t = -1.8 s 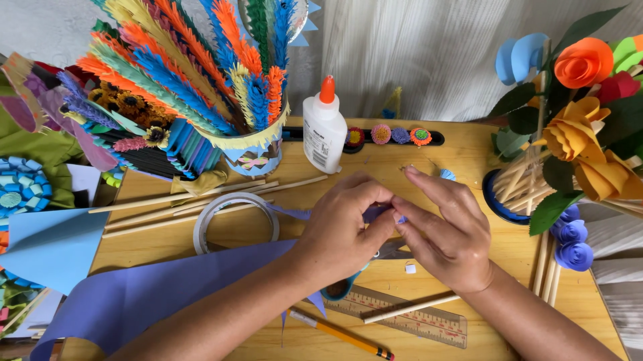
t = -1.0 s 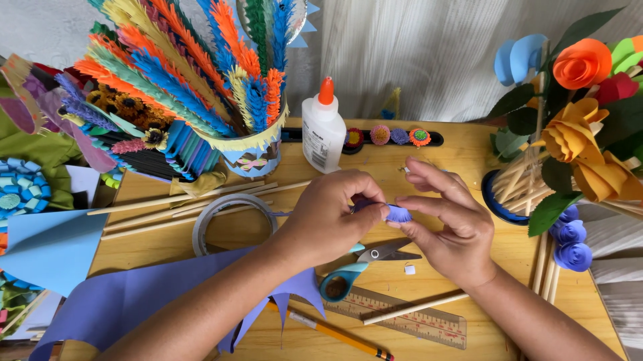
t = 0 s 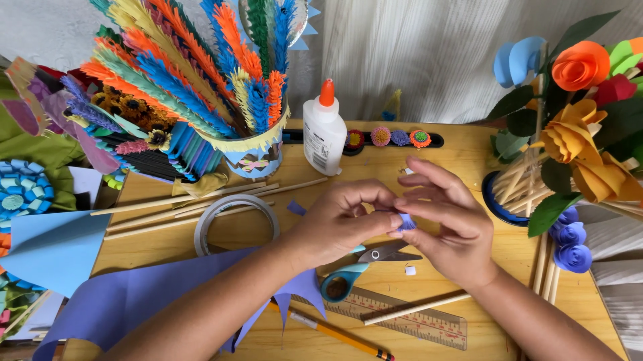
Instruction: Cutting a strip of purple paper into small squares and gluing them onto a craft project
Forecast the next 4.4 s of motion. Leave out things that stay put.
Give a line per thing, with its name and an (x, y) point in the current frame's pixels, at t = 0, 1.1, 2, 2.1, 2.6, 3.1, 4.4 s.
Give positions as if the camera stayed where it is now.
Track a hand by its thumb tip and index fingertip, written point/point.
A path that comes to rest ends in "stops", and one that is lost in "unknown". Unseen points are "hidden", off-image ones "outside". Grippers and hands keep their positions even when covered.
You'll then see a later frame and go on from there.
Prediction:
fringed purple paper strip coil: (405, 222) (397, 215) (403, 223) (401, 220) (398, 211) (394, 213) (401, 218)
left hand: (401, 223)/(406, 217) (384, 210)/(386, 207) (400, 221)/(405, 216) (396, 215)/(400, 210) (387, 214)/(390, 206) (381, 206)/(380, 202) (397, 216)/(397, 209)
right hand: (391, 233)/(400, 203) (387, 220)/(396, 204) (387, 238)/(398, 207) (384, 233)/(396, 205) (390, 212)/(400, 198) (387, 217)/(396, 202) (388, 219)/(397, 203)

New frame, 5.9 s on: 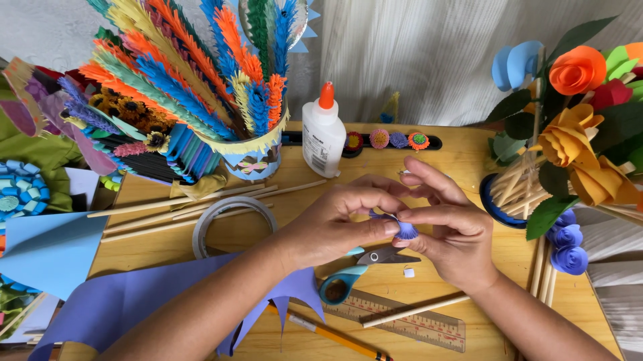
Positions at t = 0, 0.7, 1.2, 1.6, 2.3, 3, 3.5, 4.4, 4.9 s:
fringed purple paper strip coil: (405, 230) (402, 222) (397, 216) (396, 223) (405, 229) (399, 213) (395, 215) (401, 229) (403, 226)
left hand: (398, 229)/(410, 219) (396, 221)/(397, 210) (382, 213)/(383, 208) (381, 217)/(381, 214) (398, 227)/(410, 218) (387, 211)/(392, 197) (379, 213)/(381, 209) (393, 223)/(398, 217) (397, 222)/(401, 217)
right hand: (390, 240)/(399, 215) (393, 217)/(398, 210) (391, 215)/(400, 204) (390, 224)/(396, 213) (387, 242)/(398, 215) (399, 212)/(402, 202) (396, 215)/(400, 204) (392, 240)/(400, 215) (396, 232)/(400, 206)

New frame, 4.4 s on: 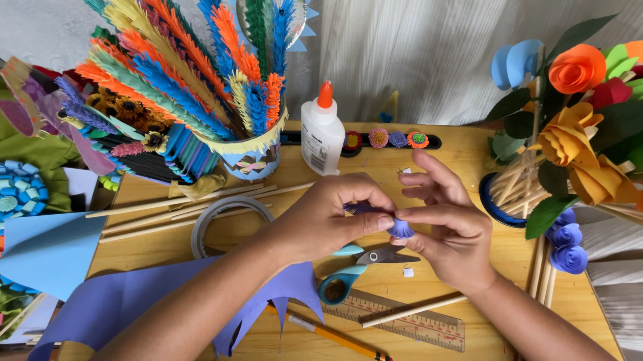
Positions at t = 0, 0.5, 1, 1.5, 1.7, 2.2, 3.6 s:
fringed purple paper strip coil: (400, 228) (403, 225) (396, 215) (391, 218) (392, 222) (393, 232) (399, 214)
left hand: (392, 221)/(397, 216) (396, 220)/(401, 216) (386, 214)/(381, 215) (377, 212)/(371, 212) (377, 215)/(371, 216) (382, 223)/(376, 227) (391, 212)/(388, 210)
right hand: (391, 239)/(399, 214) (396, 231)/(399, 204) (395, 221)/(396, 199) (393, 225)/(393, 207) (396, 229)/(391, 210) (390, 241)/(388, 217) (395, 216)/(396, 201)

